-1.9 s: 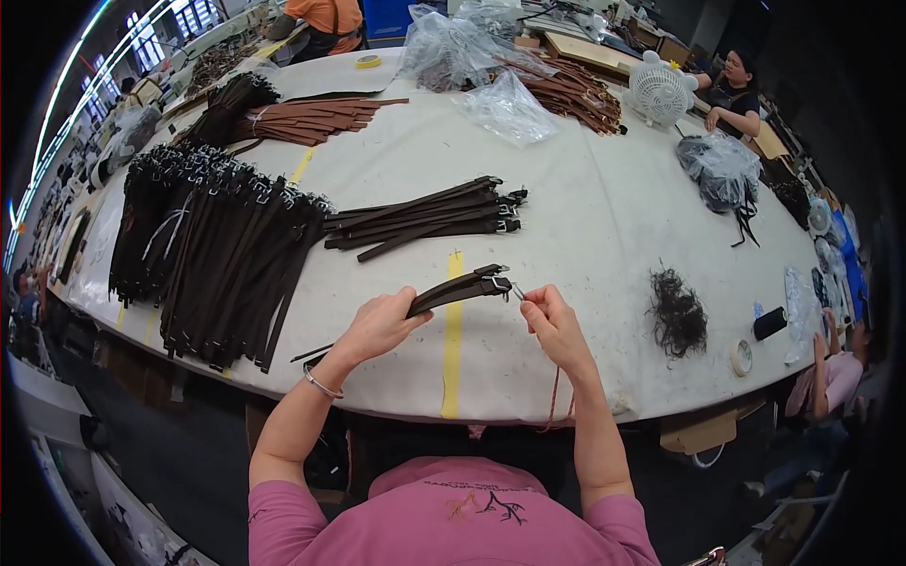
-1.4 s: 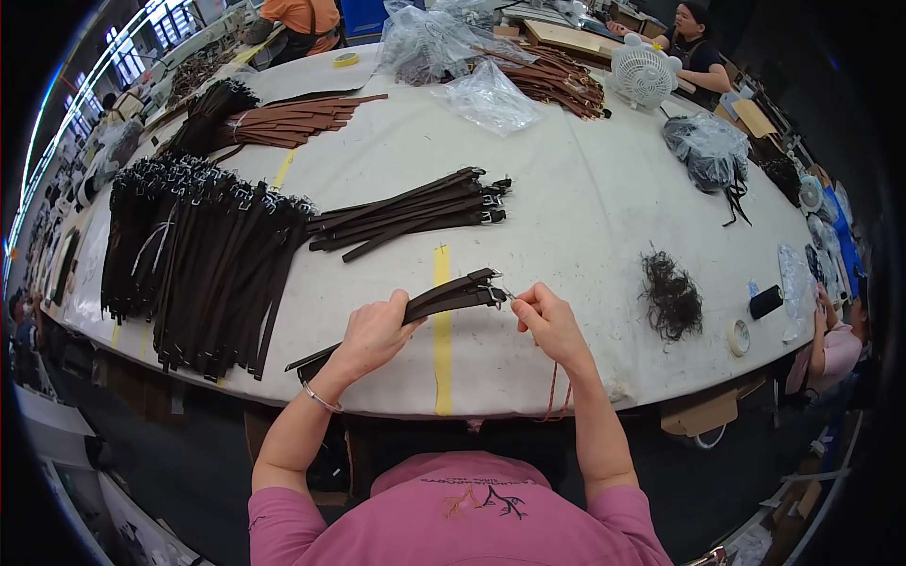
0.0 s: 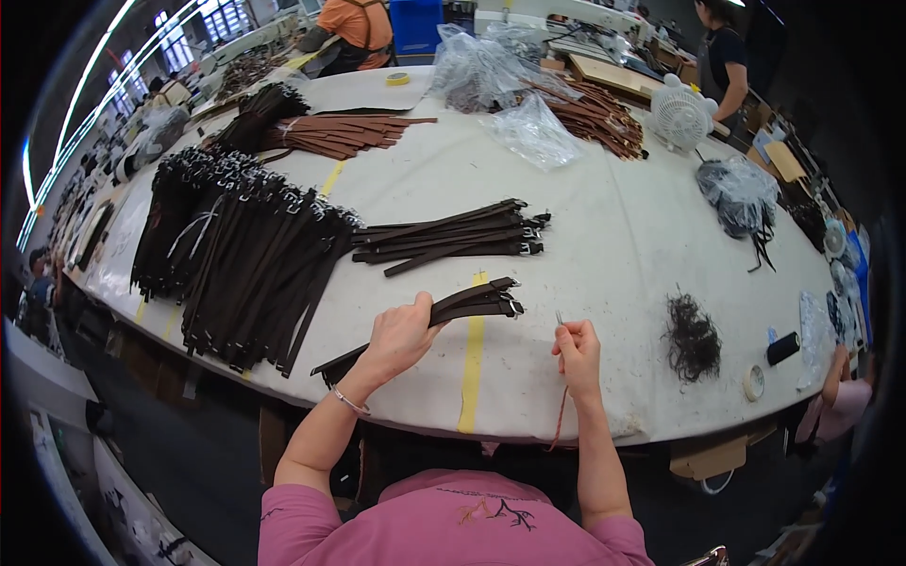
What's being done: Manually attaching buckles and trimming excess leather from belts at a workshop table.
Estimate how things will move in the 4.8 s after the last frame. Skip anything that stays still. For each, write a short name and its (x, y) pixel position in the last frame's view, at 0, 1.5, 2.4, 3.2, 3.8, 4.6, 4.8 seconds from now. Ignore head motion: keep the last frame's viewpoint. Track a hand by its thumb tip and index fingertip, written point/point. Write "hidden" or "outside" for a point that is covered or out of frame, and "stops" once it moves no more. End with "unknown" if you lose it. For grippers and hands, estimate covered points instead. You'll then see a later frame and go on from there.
small metal thread snips: (561, 325) (565, 334) (567, 334) (551, 365) (616, 392) (662, 342) (678, 326)
small bunch of dark buckled belts: (435, 313) (221, 269) hidden hidden hidden hidden hidden
left hand: (441, 317)/(416, 314) (270, 235)/(245, 235) (248, 214)/(249, 217) (509, 260)/(493, 260) (642, 316)/(628, 322) (450, 225)/(443, 205) (456, 237)/(446, 216)
right hand: (558, 328)/(559, 334) (561, 337)/(568, 338) (562, 336)/(569, 336) (541, 365)/(552, 359) (610, 379)/(592, 388) (680, 312)/(665, 321) (684, 312)/(670, 317)

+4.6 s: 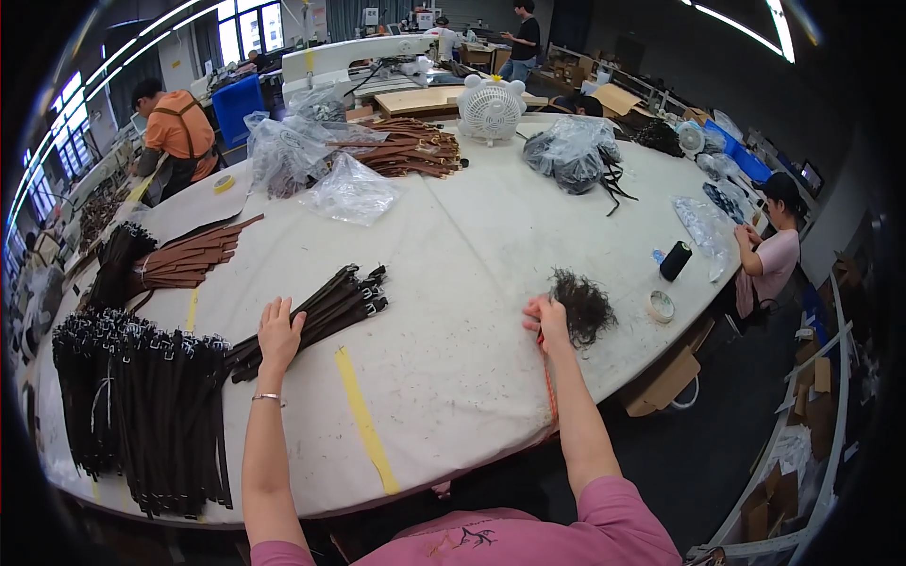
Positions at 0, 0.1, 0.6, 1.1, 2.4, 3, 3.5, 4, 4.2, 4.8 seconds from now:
small metal thread snips: (542, 323) (549, 302) (472, 344) (470, 343) (470, 346) (419, 362) (418, 373) (410, 378) stops
dark leather belt with buckle: hidden hidden hidden hidden (361, 392) (400, 381) stops
left hand: (299, 316)/(287, 301) (310, 324)/(295, 308) (325, 353)/(304, 330) (338, 326)/(333, 315) (349, 398)/(348, 399) (403, 391)/(395, 378) (393, 380)/(389, 380) stops
right hand: (546, 289)/(535, 304) (548, 287)/(538, 298) (477, 350)/(480, 345) (476, 349)/(480, 345) (475, 354)/(477, 348) (415, 370)/(422, 363) (420, 384)/(429, 372) (418, 388)/(425, 376) stops

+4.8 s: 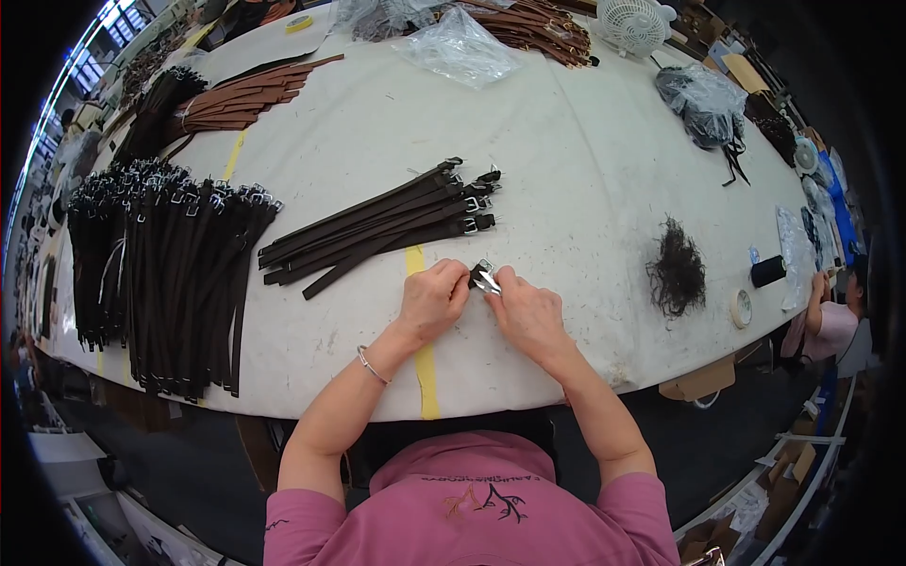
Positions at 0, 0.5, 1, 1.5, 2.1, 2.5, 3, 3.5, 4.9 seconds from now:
small metal thread snips: (490, 283) (494, 291) (494, 289) (494, 291) (492, 298) (487, 299) stops
dark leather belt with buckle: (474, 279) (479, 285) (478, 287) (477, 287) (455, 308) (465, 299) (478, 288) stops
left hand: (465, 279)/(463, 277) (469, 290)/(469, 288) (468, 292)/(467, 291) (466, 290)/(465, 289) (450, 285)/(451, 283) (467, 307)/(465, 287) (467, 300)/(468, 296) (464, 291)/(463, 288) (459, 297)/(457, 290)
right hand: (493, 299)/(505, 287) (496, 307)/(510, 296) (497, 302)/(511, 295) (497, 301)/(509, 294) (496, 308)/(509, 303) (492, 310)/(506, 305) stops

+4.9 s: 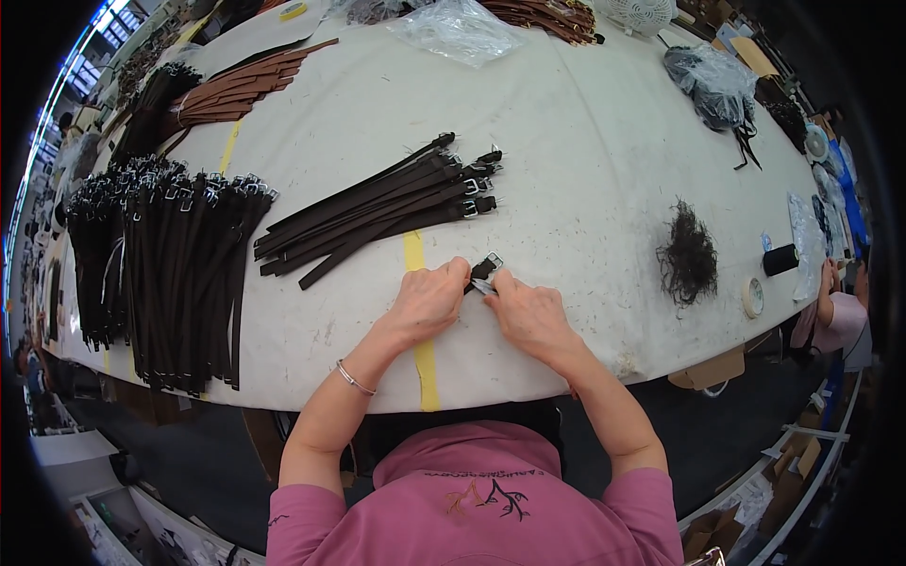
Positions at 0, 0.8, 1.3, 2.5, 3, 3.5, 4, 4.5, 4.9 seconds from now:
small metal thread snips: (484, 287) (486, 289) (493, 254) (484, 260) (473, 260) (473, 259) (525, 229) (496, 250) (491, 241)
dark leather belt with buckle: (477, 273) (477, 274) (450, 282) (441, 287) (439, 287) (440, 287) (438, 294) (439, 299) (479, 269)
left hand: (460, 283)/(458, 276) (461, 280)/(456, 272) (435, 267)/(429, 274) (456, 261)/(454, 268) (456, 259)/(454, 264) (457, 260)/(454, 264) (460, 259)/(452, 269) (451, 270)/(446, 276) (484, 280)/(473, 270)
right hand: (491, 300)/(505, 290) (496, 299)/(508, 288) (491, 268)/(493, 249) (484, 276)/(496, 256) (478, 274)/(488, 264) (478, 273)/(489, 264) (509, 238)/(511, 227) (487, 258)/(500, 277) (487, 254)/(497, 272)

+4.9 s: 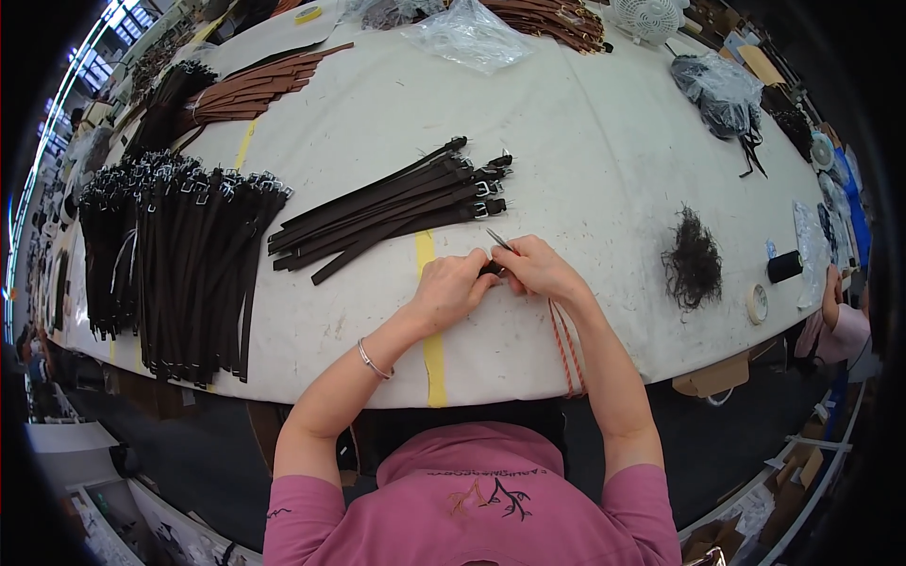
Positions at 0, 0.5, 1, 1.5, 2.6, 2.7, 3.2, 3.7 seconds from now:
small metal thread snips: (501, 243) (504, 249) (498, 278) (494, 277) (497, 280) (498, 280) (485, 294) (482, 288)
dark leather belt with buckle: (488, 270) (496, 273) (461, 297) (482, 283) (483, 280) stops
left hand: (494, 281)/(483, 271) (486, 276)/(479, 274) (477, 265)/(475, 270) (480, 265)/(477, 264) (465, 295)/(464, 292) (461, 296)/(462, 295) (463, 289)/(460, 288) (464, 289)/(463, 286)
right hand: (497, 256)/(506, 274) (499, 260)/(507, 272) (504, 290)/(516, 283) (509, 288)/(510, 282) (502, 292)/(511, 287) (502, 292)/(512, 288) (491, 305)/(503, 302) (486, 300)/(498, 299)

